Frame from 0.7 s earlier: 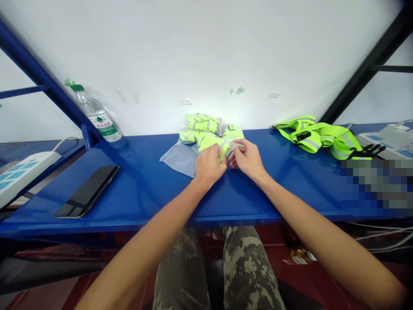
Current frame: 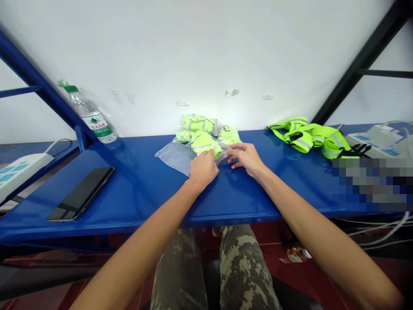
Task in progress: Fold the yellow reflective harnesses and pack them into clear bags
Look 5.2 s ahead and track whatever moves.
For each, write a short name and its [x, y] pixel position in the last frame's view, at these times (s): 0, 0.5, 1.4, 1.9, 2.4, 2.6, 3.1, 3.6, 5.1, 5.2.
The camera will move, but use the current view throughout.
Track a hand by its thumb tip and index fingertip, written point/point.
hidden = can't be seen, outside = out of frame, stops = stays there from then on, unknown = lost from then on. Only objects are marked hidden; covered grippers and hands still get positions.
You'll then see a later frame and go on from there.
folded yellow reflective harness: [206, 145] [209, 144] [212, 147] [212, 148] [214, 149] [214, 150] [214, 150] [214, 149] [226, 150] [226, 152]
clear zip bag: [208, 146] [211, 146] [213, 148] [214, 150] [215, 151] [216, 151] [216, 151] [215, 150] [227, 149] [227, 151]
left hand: [213, 162]/[215, 161] [214, 168]/[220, 162] [224, 170]/[220, 173] [226, 172]/[221, 174] [227, 174]/[220, 175] [226, 174]/[222, 174] [227, 175]/[223, 175] [227, 174]/[224, 173] [236, 126]/[235, 131] [234, 130]/[234, 134]
right hand: [227, 151]/[226, 149] [234, 152]/[234, 146] [234, 151]/[236, 146] [232, 152]/[235, 146] [231, 155]/[234, 147] [232, 159]/[232, 147] [231, 160]/[234, 144] [230, 164]/[229, 141] [243, 139]/[242, 134] [241, 139]/[241, 134]

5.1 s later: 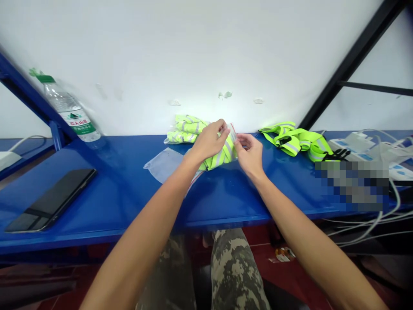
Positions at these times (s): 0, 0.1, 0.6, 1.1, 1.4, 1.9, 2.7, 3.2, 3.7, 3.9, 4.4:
folded yellow reflective harness: [218, 153] [218, 155] [215, 160] [216, 162] [216, 163] stops
clear zip bag: [219, 152] [219, 155] [217, 158] [217, 160] [217, 161] [215, 160] [213, 165] stops
left hand: [229, 130]/[227, 135] [227, 134]/[226, 138] [226, 136]/[226, 140] [228, 136]/[228, 139] [227, 137]/[228, 139] [224, 136]/[225, 138] [226, 146]/[230, 130] [228, 148]/[229, 127] [224, 145]/[224, 125] [222, 143]/[220, 124] [225, 146]/[227, 129]
right hand: [236, 143]/[234, 138] [233, 143]/[233, 138] [228, 145]/[231, 138] [231, 144]/[233, 139] [231, 143]/[234, 136] [230, 145]/[231, 139] [230, 153]/[232, 143] [233, 160]/[233, 150] [235, 162]/[233, 152] [235, 161]/[233, 153] [231, 155]/[231, 158]

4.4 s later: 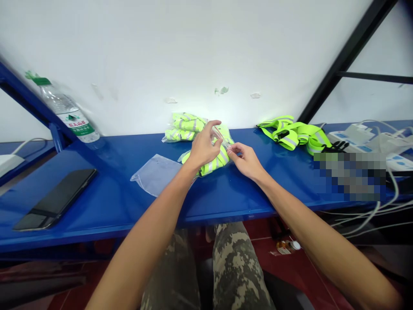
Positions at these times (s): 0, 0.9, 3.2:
folded yellow reflective harness: [210, 160] [214, 160] [216, 144]
clear zip bag: [212, 159] [214, 160] [216, 144]
left hand: [221, 141]/[223, 124] [226, 137]/[214, 143] [207, 123]/[199, 129]
right hand: [228, 150]/[228, 153] [230, 143]/[228, 148] [219, 139]/[224, 135]

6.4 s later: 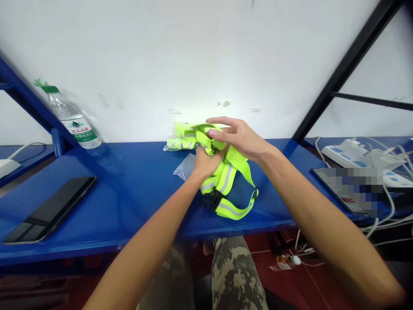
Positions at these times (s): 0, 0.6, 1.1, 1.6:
yellow reflective harness with black buckle: [225, 172] [210, 159] [212, 168] [226, 151]
left hand: [228, 145]/[224, 139] [191, 132]/[187, 139] [197, 135]/[199, 135] [186, 127]/[184, 133]
right hand: [213, 122]/[210, 121] [230, 129]/[233, 132] [208, 156]/[211, 148] [253, 120]/[257, 124]

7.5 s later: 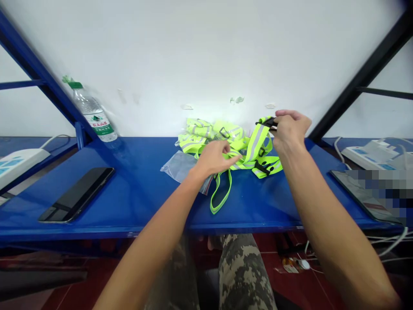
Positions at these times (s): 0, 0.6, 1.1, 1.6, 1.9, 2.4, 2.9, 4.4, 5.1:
yellow reflective harness with black buckle: [248, 155] [233, 152] [227, 181] [222, 159] [229, 133] [231, 149] [238, 159] [227, 153] [227, 156]
left hand: [235, 154]/[229, 148] [223, 140]/[222, 130] [229, 166]/[230, 156] [201, 127]/[204, 117] [212, 94]/[204, 89] [211, 126]/[206, 105] unknown

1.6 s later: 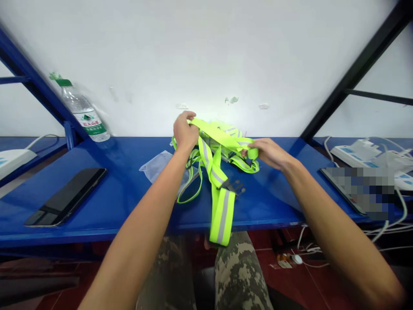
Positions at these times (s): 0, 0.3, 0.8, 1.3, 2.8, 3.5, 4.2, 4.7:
yellow reflective harness with black buckle: [217, 159] [224, 134] [227, 149] [234, 159] [222, 153] [222, 156] [218, 157] [233, 145]
left hand: [197, 127]/[199, 117] [206, 94]/[199, 89] [206, 126]/[201, 106] unknown
right hand: [247, 148]/[247, 153] [266, 129]/[277, 140] [260, 144]/[261, 139] [267, 174]/[257, 161] [246, 152]/[241, 145] [239, 155]/[239, 151] [232, 161]/[231, 158] [278, 146]/[277, 148]

